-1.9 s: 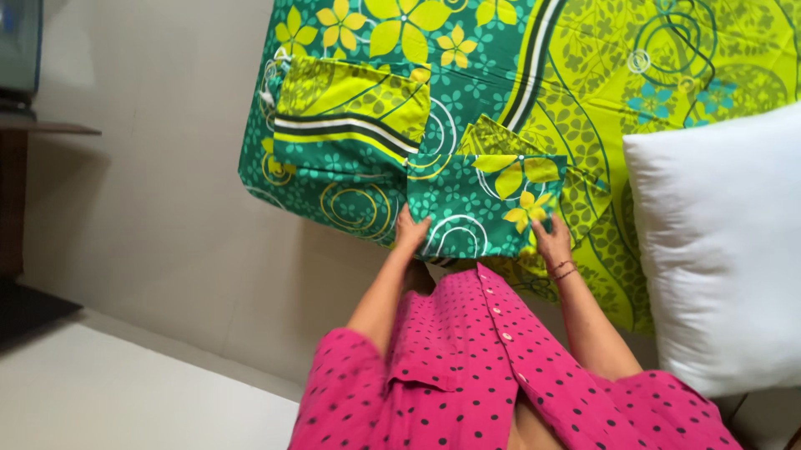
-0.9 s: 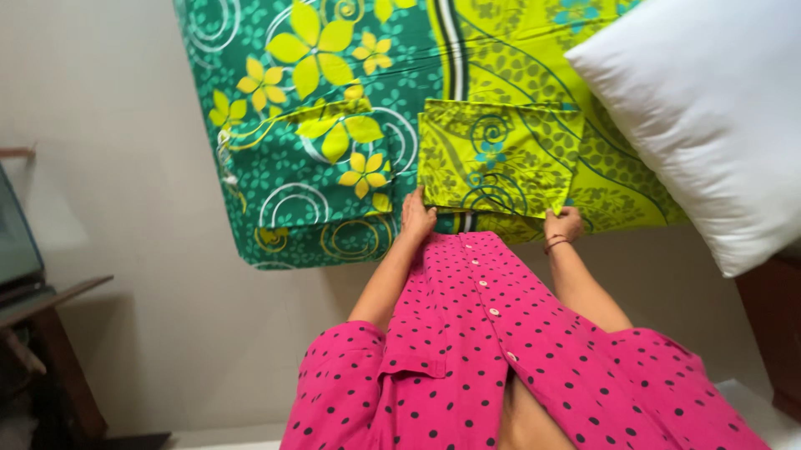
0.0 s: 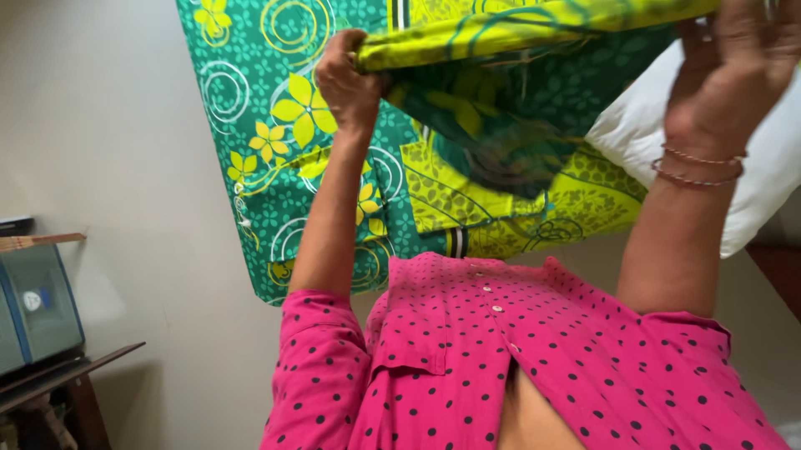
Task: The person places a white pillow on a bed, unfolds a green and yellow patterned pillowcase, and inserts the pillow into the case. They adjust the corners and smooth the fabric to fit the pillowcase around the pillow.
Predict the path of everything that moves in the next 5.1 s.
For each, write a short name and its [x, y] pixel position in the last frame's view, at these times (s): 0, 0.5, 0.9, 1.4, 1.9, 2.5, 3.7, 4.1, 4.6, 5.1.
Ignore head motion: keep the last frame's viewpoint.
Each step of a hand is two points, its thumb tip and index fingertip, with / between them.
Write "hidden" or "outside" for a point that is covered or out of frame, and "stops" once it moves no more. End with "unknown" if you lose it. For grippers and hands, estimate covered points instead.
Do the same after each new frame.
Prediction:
white pillow: [670, 138] [670, 138] [670, 138] [670, 138] [670, 138] [672, 90] [730, 56] [699, 77] [740, 77] [679, 90]
green and yellow striped pillowcase: [526, 81] [592, 62] [634, 108] [612, 85] [594, 107] [569, 116] [596, 88] [624, 109] [664, 51] [643, 91]
left hand: [372, 65]/[364, 41] [345, 61]/[340, 44] [394, 83]/[388, 72] outside [606, 139]/[582, 95] [508, 102]/[507, 102] [646, 81]/[649, 82] [637, 103]/[645, 100] [679, 70]/[662, 59] [784, 83]/[714, 10]
right hand: [737, 9]/outside outside unknown

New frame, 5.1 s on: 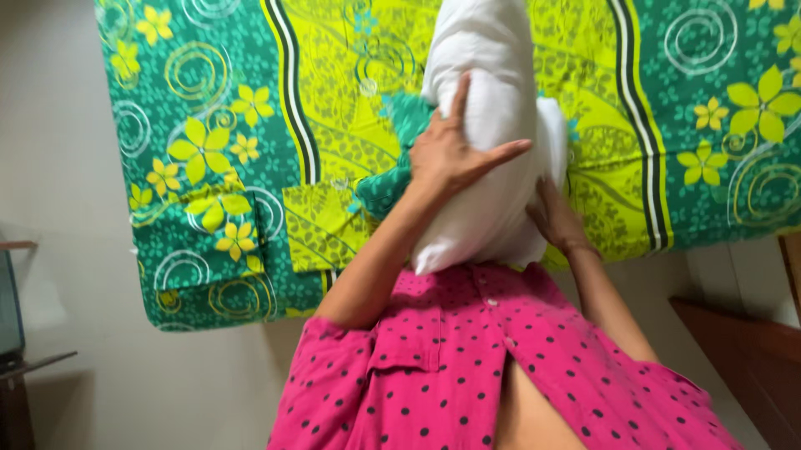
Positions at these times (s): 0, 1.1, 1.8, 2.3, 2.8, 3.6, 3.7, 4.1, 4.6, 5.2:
white pillow: [486, 144] [579, 152] [523, 255] [467, 316] [456, 268] [461, 286] [486, 260] [521, 257] [570, 202] [586, 302]
green and yellow striped pillowcase: [398, 150] [447, 112] [492, 180] [429, 162] [553, 85] [543, 96] [573, 93] [540, 110] [591, 103] [606, 103]
left hand: [520, 152]/[461, 75] [481, 195]/[526, 151] [477, 224]/[514, 181] [524, 40]/[515, 33] [510, 88]/[523, 67] [605, 150]/[635, 124] [548, 167]/[562, 135] [339, 129]/[326, 137] [425, 144]/[406, 147] [487, 141]/[491, 134]
right hand: [554, 176]/[569, 156] [583, 139]/[589, 109] [668, 156]/[686, 118] [565, 182]/[562, 144] [558, 119]/[573, 73] [566, 114]/[591, 78] [609, 102]/[652, 69] [695, 115]/[722, 78] [757, 104]/[781, 86] [482, 247]/[522, 189]

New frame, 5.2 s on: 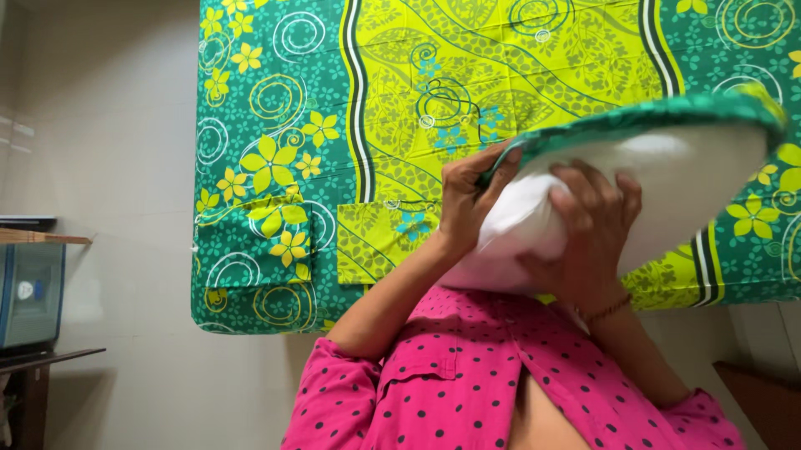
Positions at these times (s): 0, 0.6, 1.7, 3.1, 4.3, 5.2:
white pillow: [601, 206] [520, 210] [514, 186] [509, 203] [478, 211] [471, 220]
green and yellow striped pillowcase: [626, 119] [551, 133] [485, 117] [459, 138] [410, 124] [404, 123]
left hand: [516, 152]/[520, 148] [527, 257]/[547, 247] [477, 175]/[486, 131] [489, 175]/[507, 160] [467, 117]/[475, 105] [488, 158]/[497, 151]
right hand: [504, 246]/[546, 193] [534, 158]/[536, 136] [467, 150]/[476, 129] [535, 139]/[606, 98] [485, 167]/[518, 128] [499, 214]/[530, 165]

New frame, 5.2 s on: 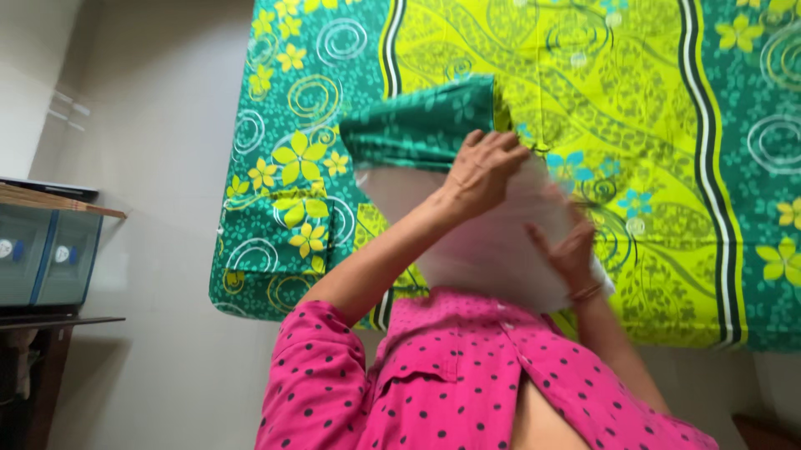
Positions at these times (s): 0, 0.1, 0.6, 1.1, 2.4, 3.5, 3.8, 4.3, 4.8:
white pillow: [488, 225] [489, 228] [529, 216] [553, 228] [532, 217] [532, 217] [548, 230] [546, 214] [535, 209]
green and yellow striped pillowcase: [432, 125] [438, 126] [449, 76] [434, 178] [407, 173] [423, 195] [426, 194] [408, 196] [400, 213]
left hand: [512, 167]/[522, 160] [509, 170]/[521, 164] [451, 126]/[454, 124] [434, 224]/[423, 230] [349, 165]/[318, 164] [477, 204]/[468, 189] [498, 210]/[497, 200] [474, 185]/[445, 158] [423, 173]/[419, 162]
right hand: [518, 224]/[554, 178] [538, 228]/[584, 171] [533, 191]/[546, 178] [496, 254]/[480, 244] [467, 210]/[475, 192] [510, 243]/[520, 240] [516, 196]/[527, 177] [478, 199]/[484, 163] [449, 197]/[454, 165]

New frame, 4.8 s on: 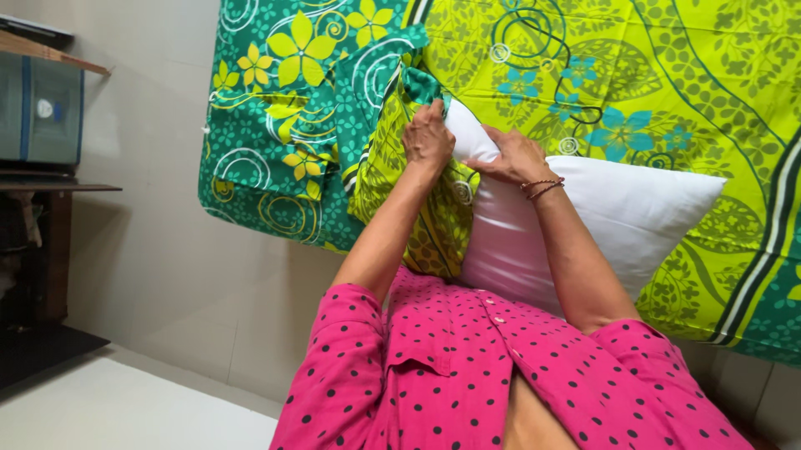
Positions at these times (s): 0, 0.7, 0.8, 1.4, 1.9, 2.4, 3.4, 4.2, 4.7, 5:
white pillow: [569, 225] [573, 242] [571, 240] [555, 249] [570, 253] [563, 204] [568, 169] [538, 210] [538, 224] [542, 228]
green and yellow striped pillowcase: [407, 162] [397, 162] [400, 169] [400, 170] [415, 160] [504, 94] [488, 56] [469, 50] [478, 65] [499, 82]
left hand: [442, 126]/[439, 110] [504, 173]/[515, 165] [493, 170]/[502, 161] [476, 172]/[490, 161] [531, 195]/[545, 161] [467, 217]/[457, 161] [442, 128]/[441, 121] [468, 95]/[472, 76] [485, 103]/[489, 92] [511, 168]/[525, 143]
right hand: [468, 167]/[482, 122] [452, 203]/[452, 178] [458, 207]/[456, 184] [534, 237]/[574, 164] [548, 188]/[549, 183] [589, 162]/[633, 124] [488, 206]/[498, 171] [551, 208]/[558, 165] [487, 183]/[493, 128] [504, 147]/[525, 130]

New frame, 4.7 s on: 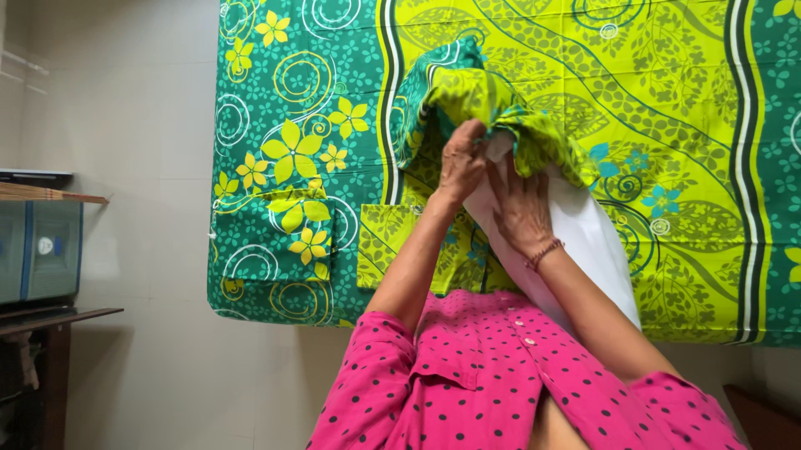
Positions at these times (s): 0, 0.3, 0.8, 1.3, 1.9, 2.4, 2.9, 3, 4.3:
white pillow: [557, 231] [557, 238] [550, 254] [545, 255] [567, 262] [564, 258] [549, 252] [548, 252] [537, 249]
green and yellow striped pillowcase: [476, 112] [495, 123] [490, 137] [486, 148] [508, 152] [509, 154] [491, 156] [491, 159] [478, 173]
left hand: [483, 143]/[485, 134] [517, 193]/[524, 169] [474, 164]/[474, 152] [476, 193]/[457, 172] [517, 192]/[507, 190] [511, 219]/[510, 206] [482, 190]/[482, 168] [483, 190]/[485, 165] [466, 183]/[446, 167]
right hand: [498, 210]/[494, 162] [503, 178]/[518, 161] [514, 217]/[532, 184] [556, 194]/[547, 188] [518, 231]/[549, 170] [550, 203]/[558, 202] [526, 211]/[545, 164] [519, 207]/[541, 156] [495, 188]/[500, 177]

